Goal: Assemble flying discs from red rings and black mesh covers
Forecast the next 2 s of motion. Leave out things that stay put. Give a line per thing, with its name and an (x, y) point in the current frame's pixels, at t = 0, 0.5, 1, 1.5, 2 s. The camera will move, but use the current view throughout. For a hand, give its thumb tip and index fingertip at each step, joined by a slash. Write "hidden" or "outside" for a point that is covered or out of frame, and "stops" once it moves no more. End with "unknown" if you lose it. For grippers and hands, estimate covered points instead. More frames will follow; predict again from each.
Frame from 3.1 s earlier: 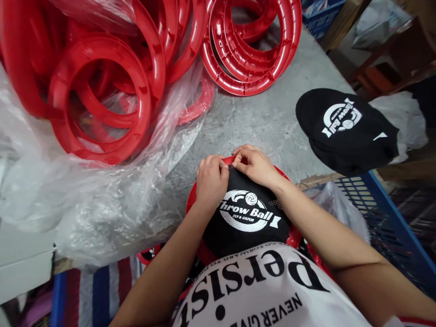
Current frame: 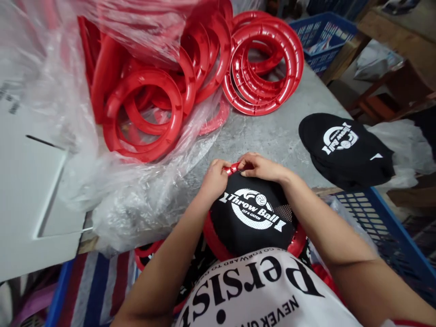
left hand: (222, 171)/(231, 168) (232, 173)/(234, 167) (234, 174)/(235, 175) (232, 171)/(235, 174) (232, 170)/(234, 174)
right hand: (243, 171)/(240, 167) (253, 172)/(249, 168) (240, 172)/(241, 175) (242, 170)/(243, 172) (243, 168)/(244, 172)

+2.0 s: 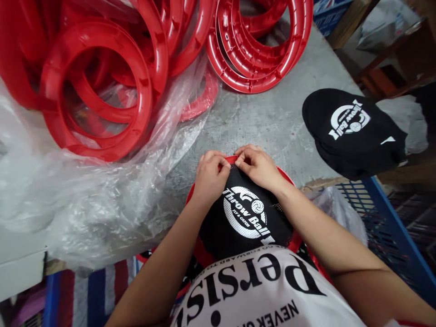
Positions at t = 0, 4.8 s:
red ring with black mesh cover: (244, 214) (252, 182)
left hand: (226, 165)/(229, 169) (180, 279)/(187, 262)
right hand: (238, 162)/(239, 166) (254, 147)/(258, 128)

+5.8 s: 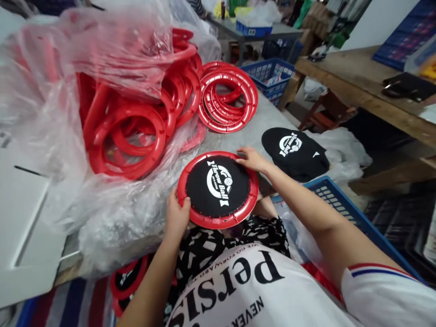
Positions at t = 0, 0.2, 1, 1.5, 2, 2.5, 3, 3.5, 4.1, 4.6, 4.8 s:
red ring with black mesh cover: (218, 188) (220, 188) (222, 187) (221, 189) (219, 191) (219, 191) (219, 188) (222, 186) (222, 185) (222, 210) (214, 234)
large red plastic ring: (127, 141) (127, 141) (127, 141) (127, 141) (125, 140) (163, 99) (222, 188) (222, 186) (221, 186) (219, 210) (211, 234)
small red plastic ring: (226, 98) (226, 98) (226, 98) (225, 118) (233, 126) stops
left hand: (188, 197)/(177, 185) (188, 196)/(179, 185) (188, 197)/(183, 188) (187, 201)/(182, 188) (186, 202)/(180, 189) (181, 200)/(165, 190) (179, 198)/(164, 183) (188, 199)/(183, 191) (189, 196)/(185, 193) (190, 236)/(190, 213) (195, 241)/(194, 213)
right hand: (239, 157)/(239, 150) (244, 144)/(242, 138) (236, 131)/(233, 128) (224, 128)/(220, 118) (155, 133)/(157, 134) (222, 111)/(215, 105) (260, 180)/(259, 179) (251, 178)/(253, 174) (248, 175)/(257, 178) (257, 191)/(259, 180) (249, 202)/(249, 187)

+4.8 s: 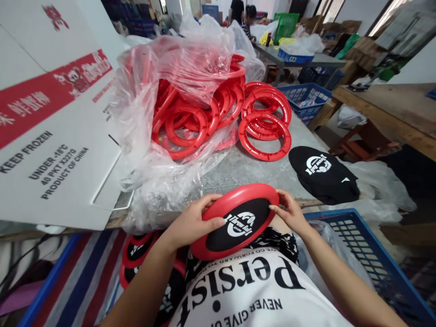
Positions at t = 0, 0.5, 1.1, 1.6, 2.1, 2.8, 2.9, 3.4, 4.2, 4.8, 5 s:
red ring with black mesh cover: (236, 223) (217, 177) (234, 296) (212, 258) (226, 264) (237, 262) (240, 262) (236, 267) (242, 270) (245, 270) (247, 271)
large red plastic ring: (236, 220) (216, 179) (232, 271) (211, 250) (219, 258) (227, 254) (232, 254) (234, 259) (241, 262) (244, 260) (247, 263)
left hand: (226, 218)/(225, 198) (163, 181)/(171, 164) (119, 293)/(119, 252) (192, 257)/(206, 246) (202, 270)/(216, 257) (214, 284)/(225, 257) (220, 290)/(233, 258) (229, 296)/(243, 256) (230, 290)/(247, 262) (233, 291)/(253, 262) (235, 297)/(255, 268)
right hand: (270, 205)/(272, 193) (259, 268)/(253, 226) (304, 257)/(296, 220) (244, 237)/(235, 231) (256, 248)/(254, 244) (270, 251)/(276, 244) (272, 254)/(280, 242) (273, 259)/(284, 246) (284, 260)/(295, 250) stops

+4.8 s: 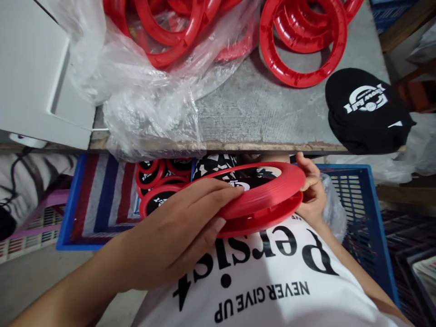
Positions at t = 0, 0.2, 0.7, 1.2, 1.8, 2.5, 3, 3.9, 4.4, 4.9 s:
red ring with black mesh cover: (238, 202) (241, 203) (243, 202) (248, 206) (251, 209) (252, 218) (251, 215) (228, 195) (244, 190) (239, 183)
large red plastic ring: (238, 192) (241, 195) (243, 197) (248, 202) (251, 205) (252, 214) (251, 212) (228, 185) (245, 180) (239, 174)
left hand: (219, 220)/(250, 195) (221, 225)/(251, 201) (231, 232)/(260, 207) (232, 233)/(257, 209) (250, 247)/(282, 227) (255, 275)/(279, 240) (251, 251)/(278, 231) (222, 205)/(233, 182) (233, 201)/(232, 170) (202, 186)/(200, 158)
right hand: (282, 198)/(299, 193) (283, 200)/(300, 194) (286, 197)/(306, 192) (288, 200)/(313, 194) (302, 202)/(329, 203) (307, 208)/(335, 210) (303, 210)/(329, 208) (233, 205)/(238, 172) (253, 204)/(258, 176) (268, 193)/(273, 175)

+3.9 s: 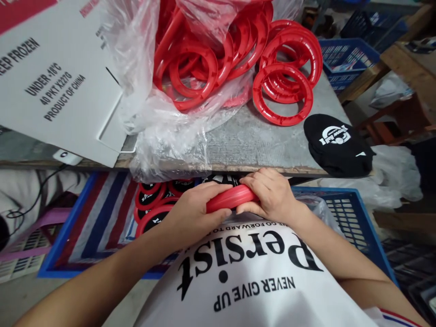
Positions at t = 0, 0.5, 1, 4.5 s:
red ring with black mesh cover: (232, 202) (244, 198) (240, 194) (258, 196)
large red plastic ring: (232, 194) (244, 191) (240, 187) (256, 192)
left hand: (227, 209)/(235, 192) (236, 206)/(235, 182) (211, 196)/(211, 173) (249, 216)/(265, 190)
right hand: (235, 210)/(239, 185) (251, 208)/(254, 189) (262, 201)/(266, 189) (279, 187)/(286, 168)

